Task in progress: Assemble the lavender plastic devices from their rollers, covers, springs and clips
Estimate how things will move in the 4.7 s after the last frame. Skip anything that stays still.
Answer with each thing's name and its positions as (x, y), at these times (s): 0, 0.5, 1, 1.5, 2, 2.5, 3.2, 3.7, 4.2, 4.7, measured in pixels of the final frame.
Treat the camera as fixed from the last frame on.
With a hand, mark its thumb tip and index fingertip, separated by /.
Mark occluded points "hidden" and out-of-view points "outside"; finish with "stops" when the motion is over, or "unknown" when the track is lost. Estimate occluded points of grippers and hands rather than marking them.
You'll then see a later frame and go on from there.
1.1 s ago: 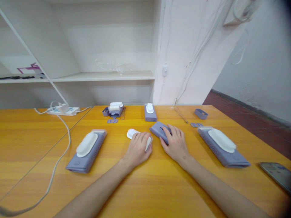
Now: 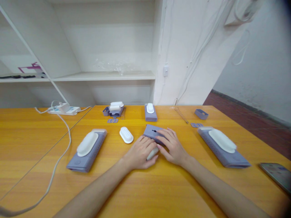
white roller head: (152, 153) (152, 151) (155, 151) (157, 148) (159, 146) (159, 145) (166, 136) stops
left hand: (157, 157)/(159, 147) (159, 159)/(158, 137) (161, 162)/(158, 139) (161, 156)/(155, 138) (157, 151)/(153, 138) (155, 150)/(153, 137) (153, 147)/(152, 137) (153, 147)/(152, 137) unknown
right hand: (159, 147)/(156, 139) (157, 152)/(153, 145) (156, 155)/(154, 146) (158, 150)/(161, 147) (160, 148)/(163, 147) (157, 150)/(158, 143) (163, 138)/(163, 129) stops

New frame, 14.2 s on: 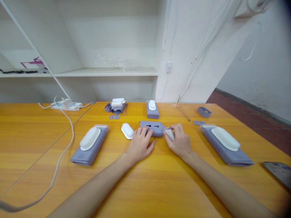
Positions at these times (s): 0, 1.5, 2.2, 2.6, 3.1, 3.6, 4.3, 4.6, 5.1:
white roller head: (170, 134) (172, 134) (173, 131) (175, 131) (174, 131) (176, 132) (168, 140) (171, 136) (169, 138)
right hand: (166, 133)/(169, 129) (168, 131)/(172, 130) (170, 128)/(172, 128) (171, 128)/(172, 126) (171, 131)/(171, 128) (173, 132)/(173, 127) (165, 135)/(164, 132) (168, 131)/(169, 129) (167, 134)/(166, 131)

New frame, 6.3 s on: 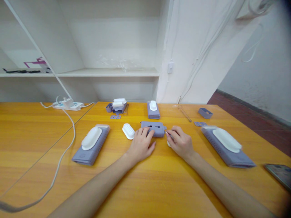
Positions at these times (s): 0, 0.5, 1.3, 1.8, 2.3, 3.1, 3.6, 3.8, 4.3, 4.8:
clear plastic cap: hidden hidden hidden hidden (174, 128) (180, 129) stops

